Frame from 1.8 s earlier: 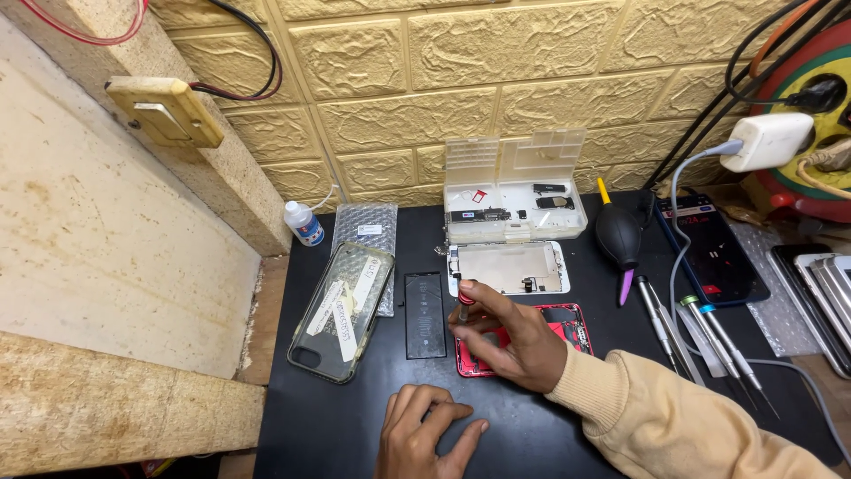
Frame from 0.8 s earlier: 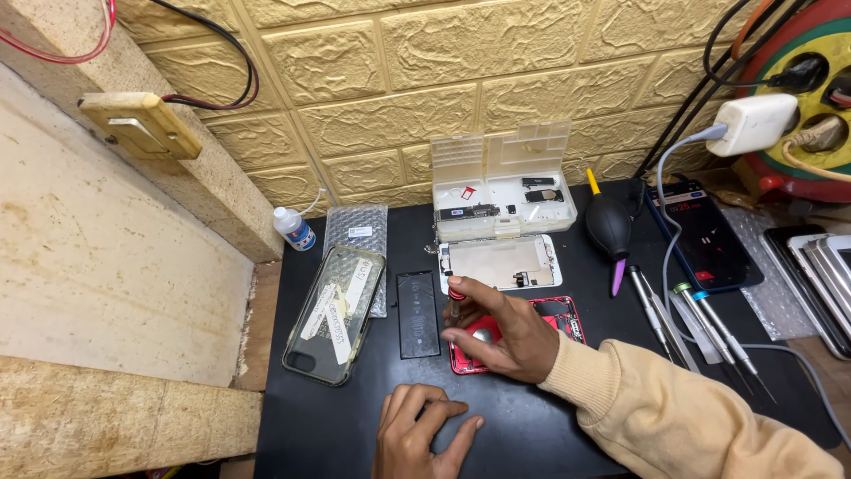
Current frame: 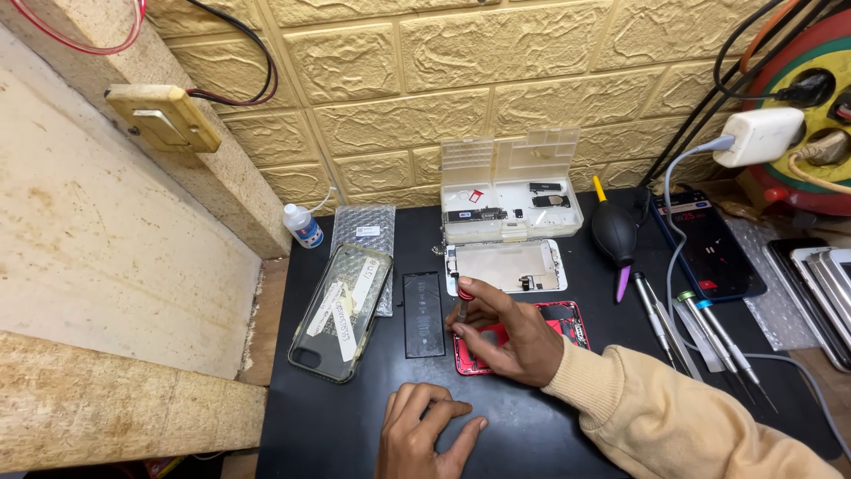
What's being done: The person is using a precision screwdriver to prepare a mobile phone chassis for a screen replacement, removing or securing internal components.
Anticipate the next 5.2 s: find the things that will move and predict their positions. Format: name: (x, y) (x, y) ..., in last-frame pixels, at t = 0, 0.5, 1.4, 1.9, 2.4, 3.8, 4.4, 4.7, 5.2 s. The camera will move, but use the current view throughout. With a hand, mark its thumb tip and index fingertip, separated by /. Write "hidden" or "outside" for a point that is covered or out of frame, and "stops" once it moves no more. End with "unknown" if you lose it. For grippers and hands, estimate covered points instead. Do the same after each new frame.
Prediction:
red-capped precision screwdriver: (463, 305) (476, 283) (447, 319) (452, 322) (459, 300) (535, 275) (551, 297) (537, 301) (539, 304)
right hand: (459, 332)/(464, 282) (467, 315)/(490, 244) (447, 322)/(438, 315) (458, 320)/(446, 321) (452, 313)/(448, 302) (536, 289)/(524, 281) (553, 320)/(542, 299) (541, 317)/(535, 303) (533, 324)/(529, 302)

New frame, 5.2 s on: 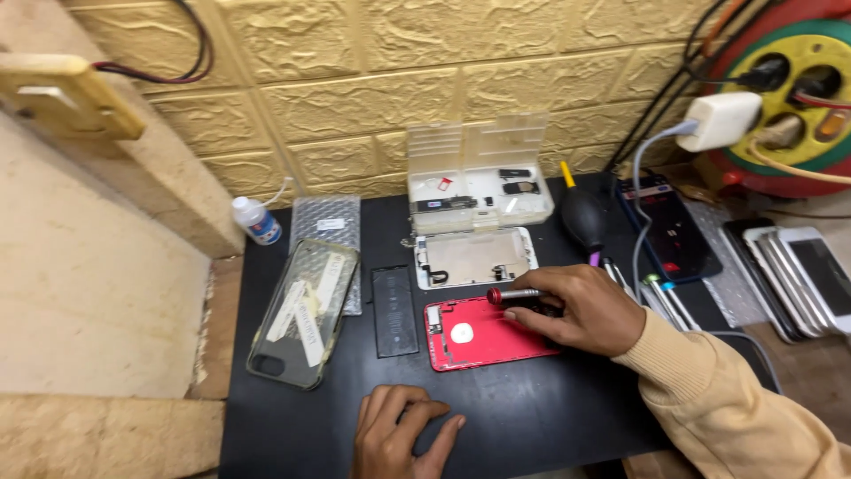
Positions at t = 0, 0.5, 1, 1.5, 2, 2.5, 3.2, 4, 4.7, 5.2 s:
red-capped precision screwdriver: (516, 294) (439, 317) (432, 314) (437, 323) (442, 325) (409, 281) (455, 307) (431, 316) (425, 318) (443, 323)
right hand: (510, 316)/(505, 292) (461, 315)/(432, 309) (439, 324)/(433, 313) (445, 323)/(435, 310) (435, 316)/(435, 304) (409, 293)/(419, 301) (461, 308)/(439, 299) (448, 305)/(435, 309) (455, 311)/(431, 300) (461, 314)/(432, 314)

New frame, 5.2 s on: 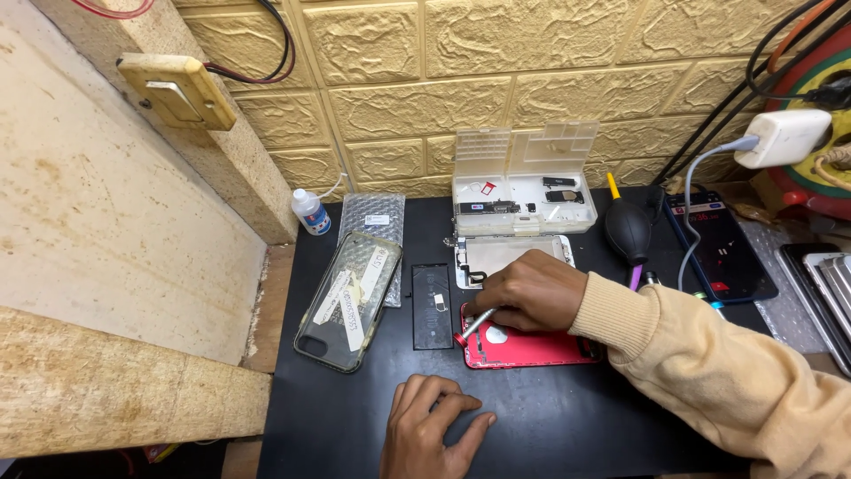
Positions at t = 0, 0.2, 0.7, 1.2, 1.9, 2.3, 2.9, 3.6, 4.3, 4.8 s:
red-capped precision screwdriver: (477, 323) (476, 323) (486, 337) (488, 332) (488, 312) (485, 290) (457, 262) (474, 279) (481, 327) (479, 328)
silver two-hole camera cover plate: hidden hidden (469, 314) (470, 312) hidden hidden (445, 283) stops
right hand: (495, 316)/(466, 314) (494, 317)/(469, 313) (482, 326)/(486, 316) (484, 320)/(476, 311) (491, 310)/(480, 306) (476, 303)/(470, 298) (448, 278)/(457, 287) (475, 289)/(467, 285) (494, 324)/(476, 316) (490, 324)/(470, 311)

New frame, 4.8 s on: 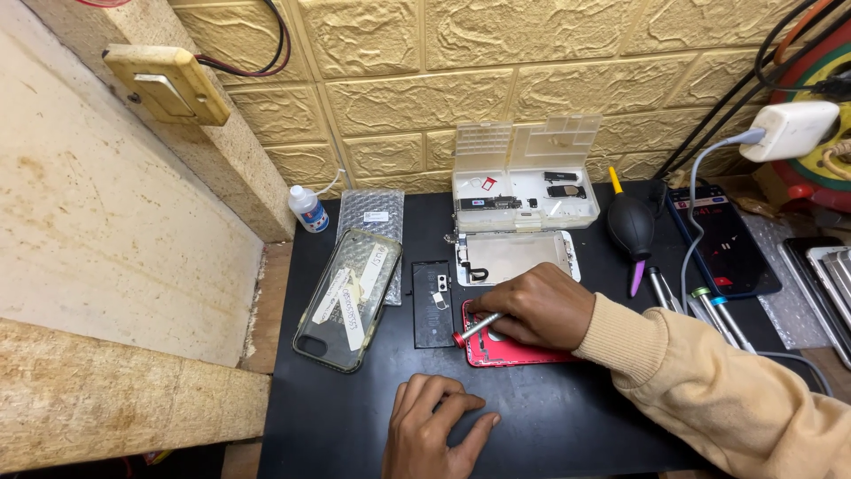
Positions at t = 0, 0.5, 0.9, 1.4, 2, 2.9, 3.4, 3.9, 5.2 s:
red-capped precision screwdriver: (480, 326) (480, 328) (480, 325) (481, 325) (480, 324) (519, 303) (517, 304) (564, 285) (590, 311)
right hand: (492, 322)/(471, 308) (495, 321)/(474, 312) (495, 317)/(477, 312) (498, 317)/(471, 310) (499, 317)/(475, 310) (532, 309)/(509, 293) (531, 308)/(511, 297) (564, 296)/(586, 306) (579, 371)/(620, 332)

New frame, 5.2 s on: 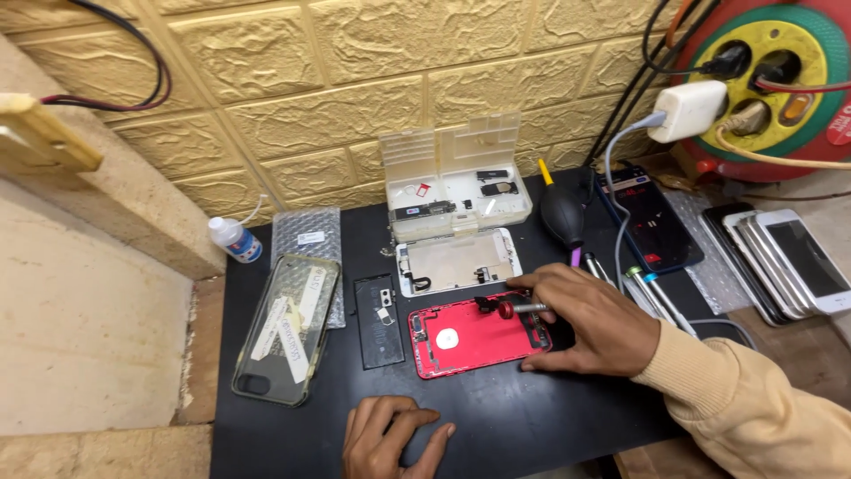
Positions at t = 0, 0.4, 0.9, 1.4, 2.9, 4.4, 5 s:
red-capped precision screwdriver: (529, 309) (532, 306) (530, 309) (569, 267) (549, 315) (515, 277) (535, 281)
red phone chassis: (479, 334) (480, 333) (468, 336) (471, 336) (474, 339) (470, 380) (482, 377)
left hand: (451, 418)/(438, 418) (444, 416)/(420, 411) (428, 403)/(409, 401) (430, 400)/(408, 392) (432, 403)/(414, 395) (472, 448)/(437, 436) (464, 408)/(437, 378)
right hand: (524, 369)/(558, 326) (524, 364)/(527, 312) (517, 371)/(547, 329) (565, 279)/(546, 264) (528, 377)/(531, 295) (523, 287)/(502, 283) (531, 287)/(529, 280)

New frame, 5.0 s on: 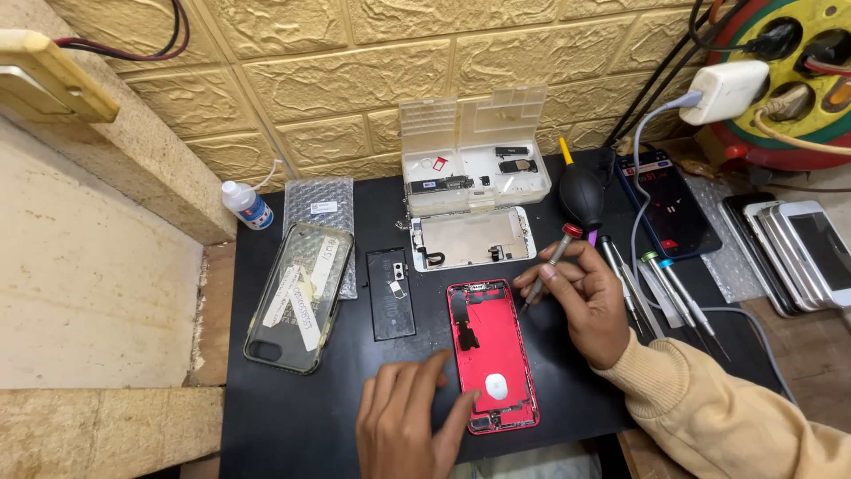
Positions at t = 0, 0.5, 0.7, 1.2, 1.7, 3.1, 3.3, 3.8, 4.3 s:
red-capped precision screwdriver: (551, 263) (548, 269) (548, 266) (506, 252) (494, 256) (487, 261) stops
left hand: (475, 387)/(448, 356) (464, 347)/(473, 329) (467, 352)/(471, 335) (480, 370)/(465, 358) (475, 370)/(466, 357) (475, 372)/(463, 359) (476, 372)/(464, 359) (474, 376)/(464, 360) (474, 381)/(465, 363)
right hand: (546, 270)/(544, 262) (544, 271)/(545, 264) (541, 271)/(549, 258) (492, 271)/(527, 228) (482, 276)/(507, 236) (488, 276)/(498, 241) (486, 278)/(498, 241) (472, 287)/(503, 241) (475, 283)/(499, 239)

